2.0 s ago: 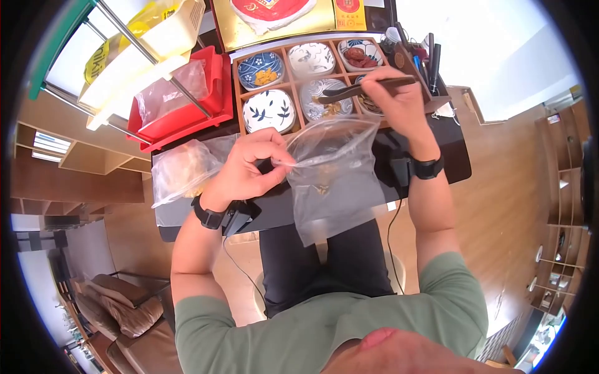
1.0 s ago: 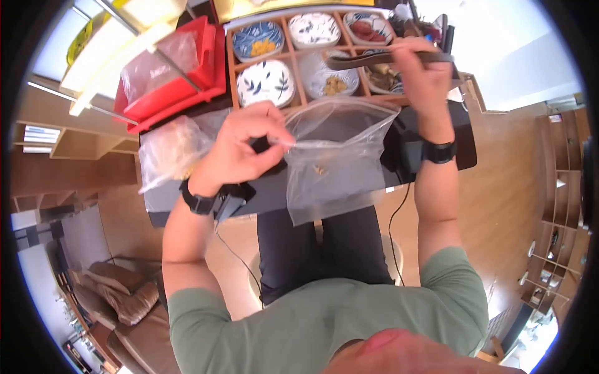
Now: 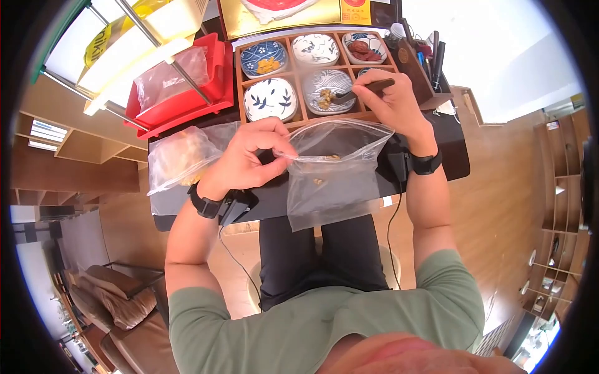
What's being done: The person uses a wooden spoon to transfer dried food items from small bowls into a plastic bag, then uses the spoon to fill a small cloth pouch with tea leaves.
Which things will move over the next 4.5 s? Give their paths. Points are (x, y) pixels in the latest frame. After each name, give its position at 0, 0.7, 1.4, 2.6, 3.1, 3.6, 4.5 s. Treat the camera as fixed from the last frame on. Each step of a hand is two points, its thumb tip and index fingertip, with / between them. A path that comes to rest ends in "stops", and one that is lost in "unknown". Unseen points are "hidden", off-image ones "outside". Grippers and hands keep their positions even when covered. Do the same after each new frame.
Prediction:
dark wooden tongs: (360, 91) (399, 93) (366, 79) (400, 94) (371, 79) (355, 85) (384, 116)
right hand: (357, 89)/(360, 86) (412, 81)/(408, 81) (368, 70)/(368, 71) (412, 83)/(402, 76) (372, 75)/(370, 70) (355, 86)/(356, 79) (404, 105)/(397, 104)

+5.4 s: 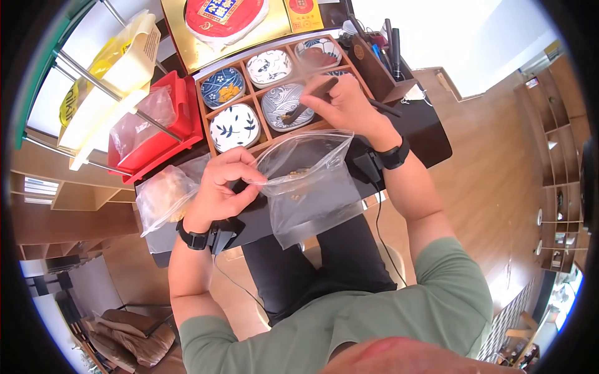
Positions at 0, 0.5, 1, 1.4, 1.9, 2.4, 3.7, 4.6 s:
dark wooden tongs: (309, 101) (350, 89) (354, 78) (411, 47) (362, 129) (370, 103) (378, 71) (366, 78)
clear zip bag with a few dried pieces: (309, 187) (308, 184) (311, 189) (313, 197) (311, 209) (309, 186) (293, 150) (299, 161)
left hand: (257, 185)/(263, 181) (256, 181)/(260, 176) (259, 175)/(259, 174) (257, 169)/(251, 168) (246, 188)/(248, 184) (246, 165)/(236, 162) (216, 104)/(220, 105) (310, 116)/(304, 102)
right hand: (304, 102)/(305, 99) (370, 70)/(362, 75) (375, 59)/(367, 63) (386, 70)/(383, 71) (351, 143)/(359, 133) (351, 117)/(356, 108) (345, 88)/(350, 94) (331, 106)/(331, 103)

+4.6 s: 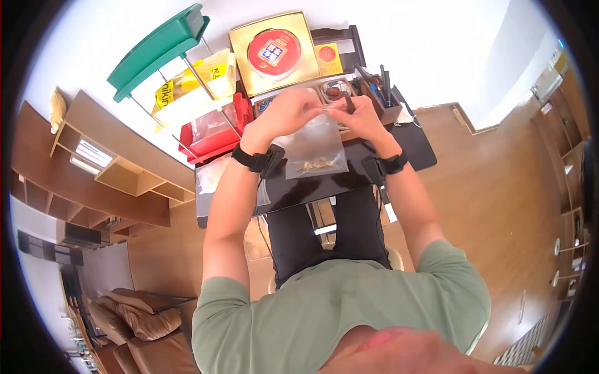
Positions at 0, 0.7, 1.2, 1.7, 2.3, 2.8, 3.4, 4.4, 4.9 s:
dark wooden tongs: (349, 103) (361, 93) (367, 90) (371, 113) (353, 108) hidden hidden (346, 118) (345, 113)
clear zip bag with a few dried pieces: (314, 143) (316, 141) (312, 136) (316, 149) (305, 146) (327, 171) (324, 171) (305, 154) (307, 154)
left hand: (319, 119)/(316, 113) (288, 117)/(286, 112) (272, 115)/(273, 113) (294, 158)/(291, 153) (282, 126)/(279, 115) (321, 165)/(321, 161) (318, 176)/(318, 172) (309, 124)/(304, 123) (316, 116)/(309, 119)
right hand: (331, 117)/(332, 116) (340, 104)/(339, 102) (343, 101)/(345, 101) (349, 122)/(351, 122) (334, 116)/(337, 114) (342, 162)/(341, 163) (339, 168)/(342, 167) (323, 124)/(327, 125) (324, 117)/(332, 117)

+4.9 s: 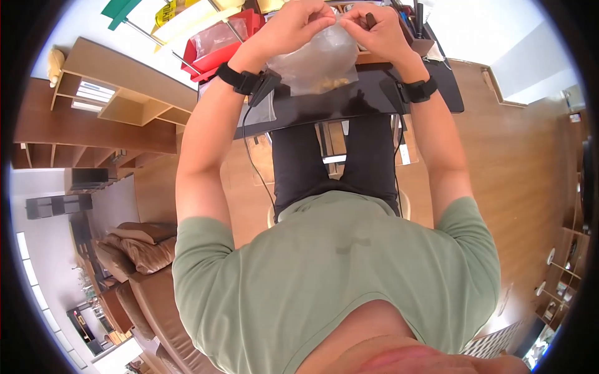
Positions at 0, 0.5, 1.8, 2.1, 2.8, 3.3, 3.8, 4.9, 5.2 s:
dark wooden tongs: (370, 21) (369, 18) (395, 5) (393, 10) hidden hidden (386, 64) (363, 87) (376, 93)
clear zip bag with a few dried pieces: (320, 60) (328, 56) (334, 43) (338, 46) (330, 77) (351, 68) (322, 102) (218, 88) (228, 76)
left hand: (335, 19)/(325, 22) (325, 25)/(322, 23) (291, 16)/(284, 18) (297, 21)/(292, 19) (307, 78)/(305, 70) (314, 76)/(312, 70) (292, 88)/(297, 81) (194, 85)/(194, 83) (215, 67)/(203, 60)
right hand: (344, 21)/(354, 23) (346, 18)/(351, 16) (372, 8)/(378, 11) (370, 17)/(371, 14) (372, 83)/(366, 70) (370, 74)/(364, 59) (366, 70)/(361, 68) (356, 62)/(346, 74) (394, 64)/(385, 75)

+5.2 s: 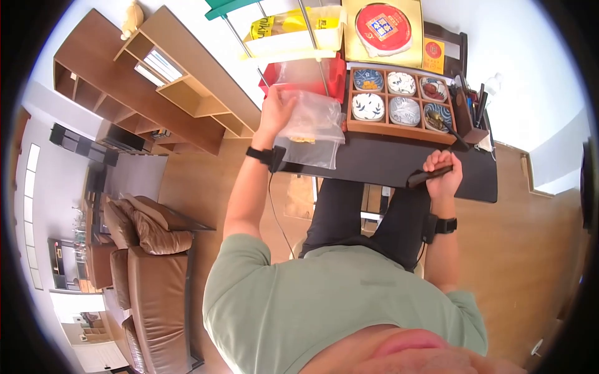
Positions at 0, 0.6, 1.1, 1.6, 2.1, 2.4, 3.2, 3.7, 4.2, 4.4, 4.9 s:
dark wooden tongs: (431, 175) (428, 170) (428, 171) (429, 170) (431, 171) (437, 183) (444, 150) (448, 140) (456, 125) (452, 127) hidden
clear zip bag with a few dried pieces: (309, 116) (324, 116) (312, 119) stops
clear zip bag with many tan dried pieces: (303, 72) (303, 72) (301, 71) (291, 73) (282, 71) (334, 101) (391, 144) (398, 145) (399, 139) (400, 142) (400, 153)
left hand: (295, 100)/(286, 89) (320, 108)/(316, 99) (293, 79)/(291, 73) (263, 74)/(262, 74) (238, 68)/(233, 66) (295, 89)/(293, 82) (369, 134)/(367, 122) (380, 144)/(383, 132) (377, 109)/(376, 110) (373, 115)/(373, 115) (378, 138)/(376, 134)
right hand: (453, 152)/(443, 161) (454, 155)/(440, 166) (456, 157)/(442, 168) (455, 156)/(441, 167) (455, 156)/(442, 168) (460, 155)/(449, 171) (424, 147)/(425, 146) (429, 128)/(428, 130) (432, 118)/(432, 118) (428, 127)/(428, 128) (418, 148)/(421, 146)

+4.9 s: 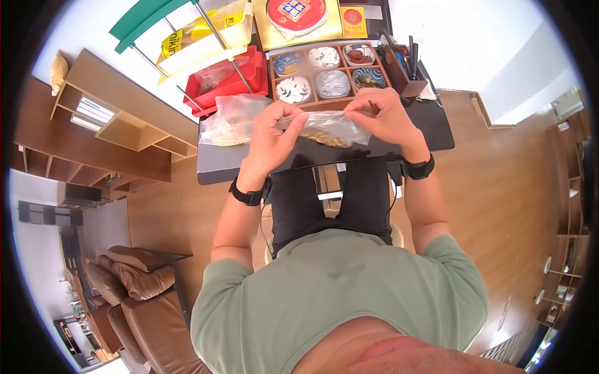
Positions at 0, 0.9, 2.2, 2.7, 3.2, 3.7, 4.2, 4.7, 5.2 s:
clear zip bag with a few dried pieces: (232, 118) (232, 118) (232, 118) (235, 124) (242, 112) (228, 98) (217, 99) (230, 90) (227, 98)
clear zip bag with many tan dried pieces: (331, 128) (328, 125) (330, 138) (313, 137) (317, 133) (317, 132) (317, 137) (294, 123) (251, 119)
left hand: (303, 120)/(299, 116) (302, 112)/(305, 107) (310, 134)/(303, 126) (227, 99)/(219, 98) (227, 129)/(234, 112) (213, 101)/(214, 100) (199, 91)/(202, 89) (219, 100)/(215, 98) (236, 122)/(218, 86)
right hand: (349, 117)/(352, 114) (366, 114)/(358, 108) (352, 128)/(354, 117) (341, 128)/(346, 120) (345, 125)/(349, 120) (346, 125)/(350, 120) (342, 126)/(342, 120) (317, 109)/(322, 105) (245, 93)/(247, 92)

